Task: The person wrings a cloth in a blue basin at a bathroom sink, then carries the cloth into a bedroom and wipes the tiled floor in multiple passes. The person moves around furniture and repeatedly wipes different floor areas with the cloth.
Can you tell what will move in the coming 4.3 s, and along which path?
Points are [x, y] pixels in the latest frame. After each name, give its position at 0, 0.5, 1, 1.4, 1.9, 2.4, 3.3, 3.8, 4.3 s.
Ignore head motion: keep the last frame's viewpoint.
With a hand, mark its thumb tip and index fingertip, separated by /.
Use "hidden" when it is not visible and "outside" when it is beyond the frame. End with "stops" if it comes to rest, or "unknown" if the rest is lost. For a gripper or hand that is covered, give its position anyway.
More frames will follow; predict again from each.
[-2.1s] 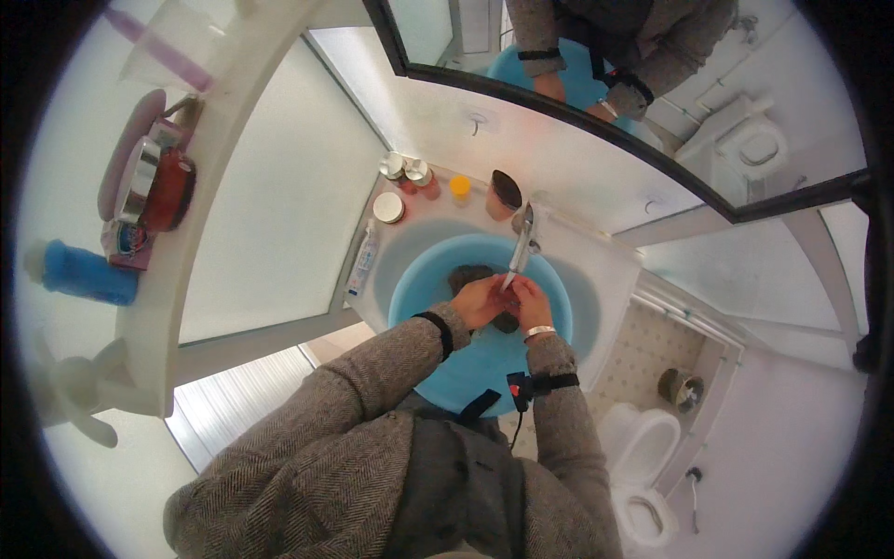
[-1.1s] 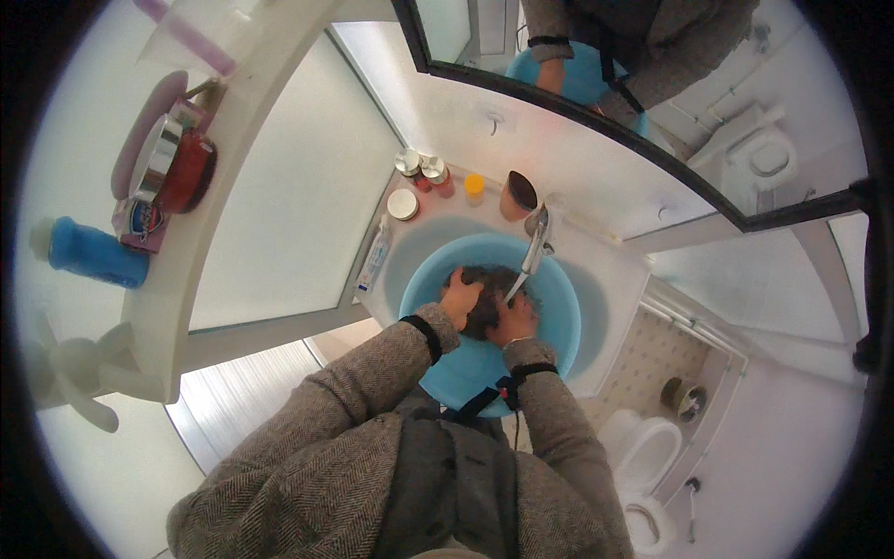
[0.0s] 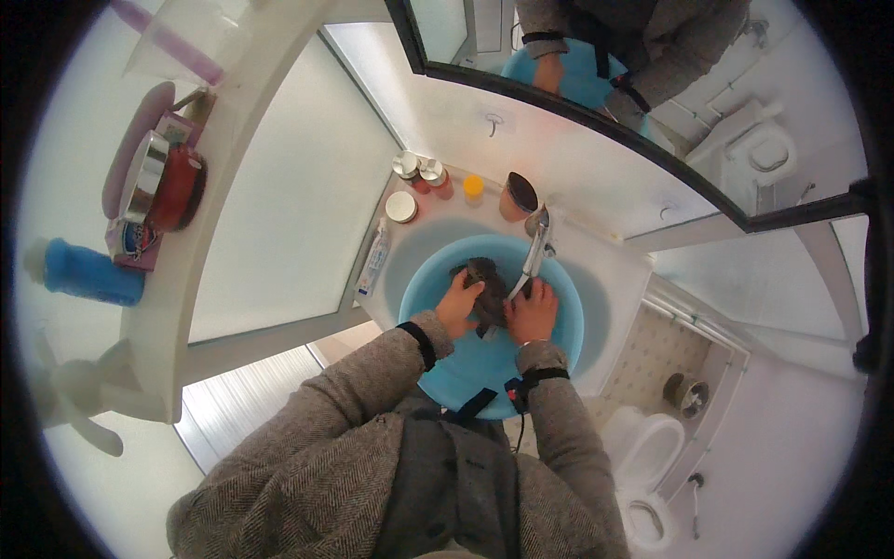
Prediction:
dark grey cloth: [489, 295] [489, 298] [495, 314] [514, 296] [514, 313] [526, 322] [509, 354] [494, 363] hidden
left hand: [486, 303]/[483, 279] [482, 335]/[480, 298] [499, 292]/[513, 303] [529, 296]/[526, 289] [524, 305]/[517, 288] [524, 309]/[516, 283] [527, 331]/[524, 324] [521, 328]/[515, 320] [526, 328]/[518, 318]
right hand: [506, 305]/[520, 286] [487, 335]/[501, 298] [496, 344]/[501, 320] [548, 282]/[554, 236] [545, 278]/[538, 266] [556, 312]/[524, 300] [498, 354]/[491, 350] [477, 339]/[479, 338] [480, 342]/[480, 320]

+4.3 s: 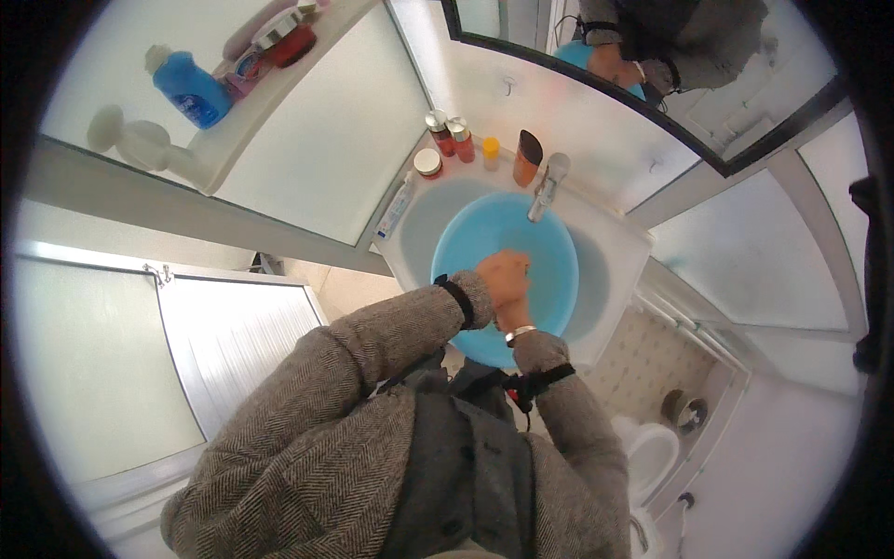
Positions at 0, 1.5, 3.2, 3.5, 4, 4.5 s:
dark grey cloth: hidden [611, 348] [355, 322] [318, 321] [282, 255] [304, 230]
blue plastic basin: [504, 279] [450, 260] [394, 288] stops
aluminium door with frosted glass: [170, 356] [170, 356] [181, 369] [190, 369] [191, 371] [184, 332]
left hand: [527, 282]/[521, 273] [481, 272]/[464, 268] [310, 363]/[304, 358] [303, 366]/[295, 360] [273, 323]/[266, 326] [263, 271]/[259, 270]
right hand: [483, 299]/[486, 280] [588, 349]/[600, 341] [349, 350]/[358, 317] [315, 344]/[317, 311] [278, 281]/[282, 252] [292, 251]/[306, 229]

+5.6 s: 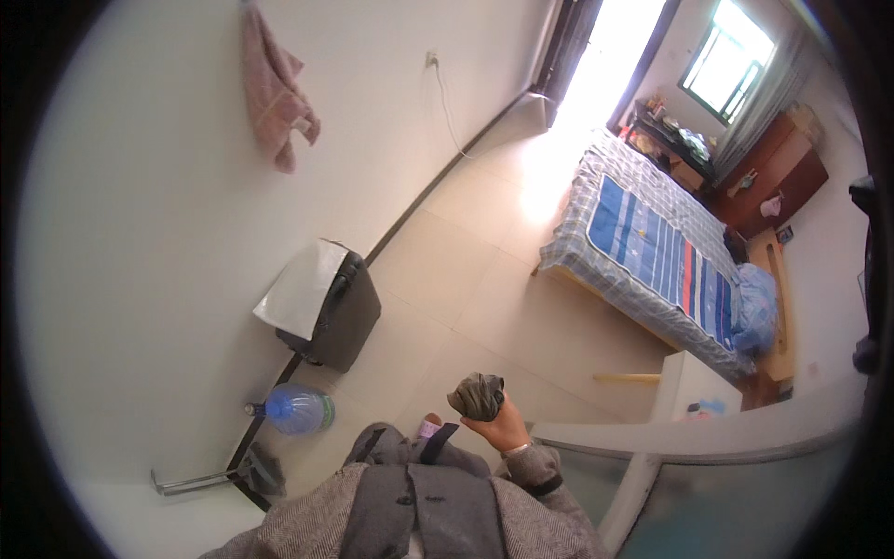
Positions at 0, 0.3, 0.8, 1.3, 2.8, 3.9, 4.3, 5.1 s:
dark grey cloth: [478, 397] [499, 360] [472, 333] [494, 327] [512, 351] [552, 155] [545, 123] [567, 92]
left hand: [315, 480]/[303, 479] [386, 357]/[383, 352] [483, 320]/[493, 320] [506, 311]/[506, 323] [520, 337]/[527, 330] [537, 148]/[536, 154] [528, 103]/[538, 115] [558, 80]/[560, 85]
right hand: [461, 421]/[478, 388] [482, 377]/[502, 353] [504, 397]/[521, 398] outside [506, 369]/[527, 358] [572, 156]/[569, 158] [567, 127]/[566, 128] [592, 100]/[591, 101]

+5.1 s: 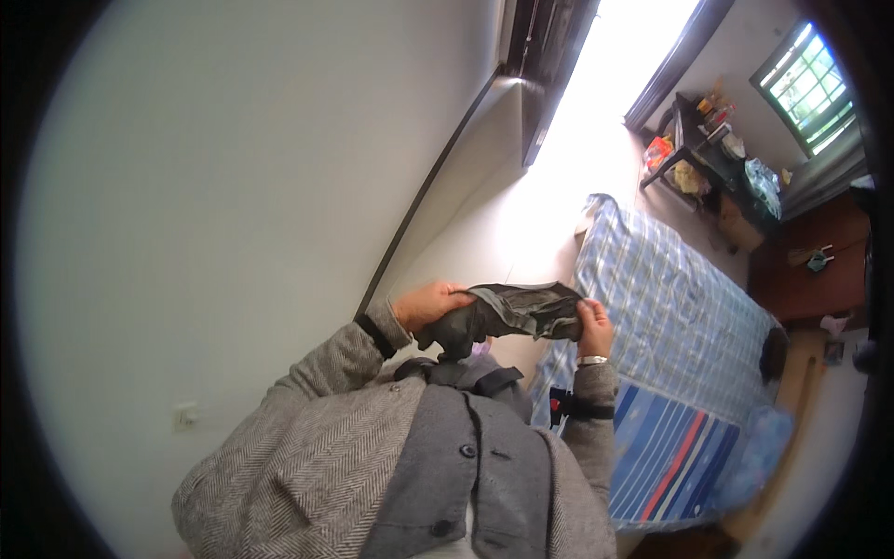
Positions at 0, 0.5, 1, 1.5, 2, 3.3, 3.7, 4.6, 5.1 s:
dark grey cloth: [503, 314] [531, 263] [607, 298] [627, 278] [642, 255] [649, 265] [616, 254] [462, 184] [434, 171]
dark brown metal door: [555, 63] [555, 63] [555, 63] outside outside outside outside [696, 26] hidden
left hand: [471, 298]/[482, 302] [555, 208]/[555, 216] [538, 31]/[532, 17] [566, 17]/[565, 16] [635, 32]/[634, 16] [680, 32]/[677, 15] [688, 84]/[696, 73] [632, 121]/[634, 132] [618, 173]/[614, 176]
right hand: [581, 302]/[578, 299] [548, 217]/[551, 207] [644, 228]/[645, 229] [675, 208]/[675, 209] [687, 177]/[687, 178] [712, 187]/[713, 192] [693, 168]/[694, 180] [507, 142]/[498, 150] [455, 143]/[449, 149]

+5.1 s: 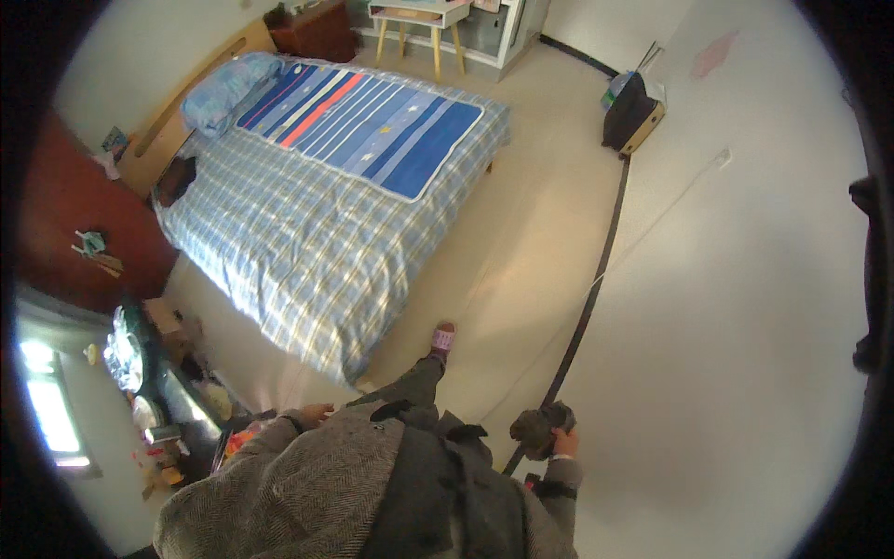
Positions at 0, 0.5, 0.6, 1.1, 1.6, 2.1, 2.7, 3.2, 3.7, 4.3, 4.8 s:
dark grey cloth: [541, 429] [603, 354] [612, 344] [636, 222] [632, 159] [628, 133] [585, 61] [591, 77] stops
left hand: [332, 410]/[333, 410] [402, 291]/[395, 299] [416, 268]/[409, 278] [469, 234]/[462, 245] [497, 164]/[490, 172] [513, 127]/[508, 138] [526, 111]/[520, 118] [524, 69]/[519, 78] [540, 64]/[537, 68] [544, 47]/[541, 52] [543, 52]/[540, 56]
right hand: [555, 427]/[558, 423] [615, 356]/[616, 354] [625, 341]/[626, 338] [645, 218]/[643, 218] [640, 154]/[638, 156] [631, 127]/[630, 131] [600, 67]/[599, 74] [619, 89]/[618, 96] [625, 91]/[622, 93] [632, 86]/[630, 90] [629, 72]/[626, 74]

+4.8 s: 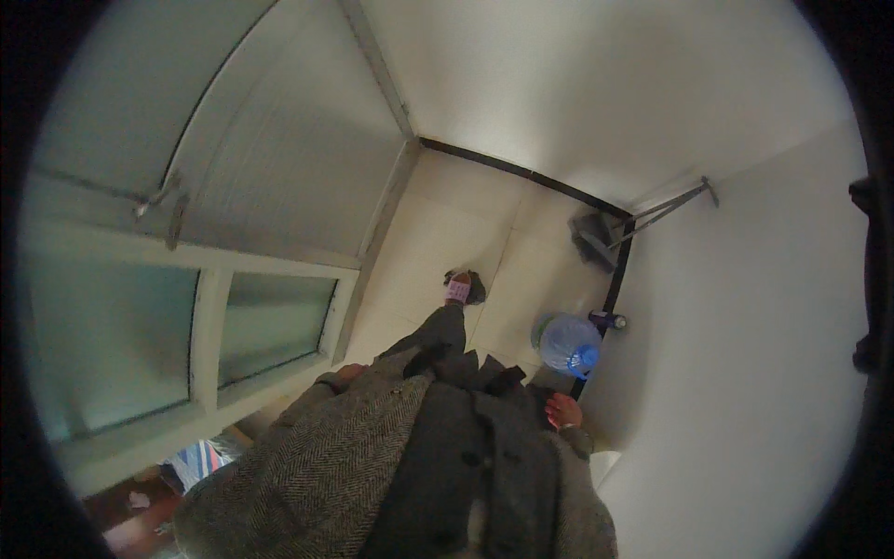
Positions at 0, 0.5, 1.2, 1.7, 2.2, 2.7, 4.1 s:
dark grey cloth: [467, 286] [467, 286] [467, 286] [467, 286] [467, 286] [467, 286] [579, 234]
left hand: [368, 373]/[368, 369] [385, 304]/[383, 310] [422, 285]/[424, 280] [400, 266]/[387, 276] [393, 284]/[384, 279] [397, 286]/[389, 274] [392, 239]/[375, 235]
right hand: [563, 394]/[555, 392] [596, 355]/[588, 355] [654, 302]/[650, 300] [613, 289]/[605, 291] [549, 284]/[547, 285] [532, 262]/[545, 262] [548, 208]/[556, 201]

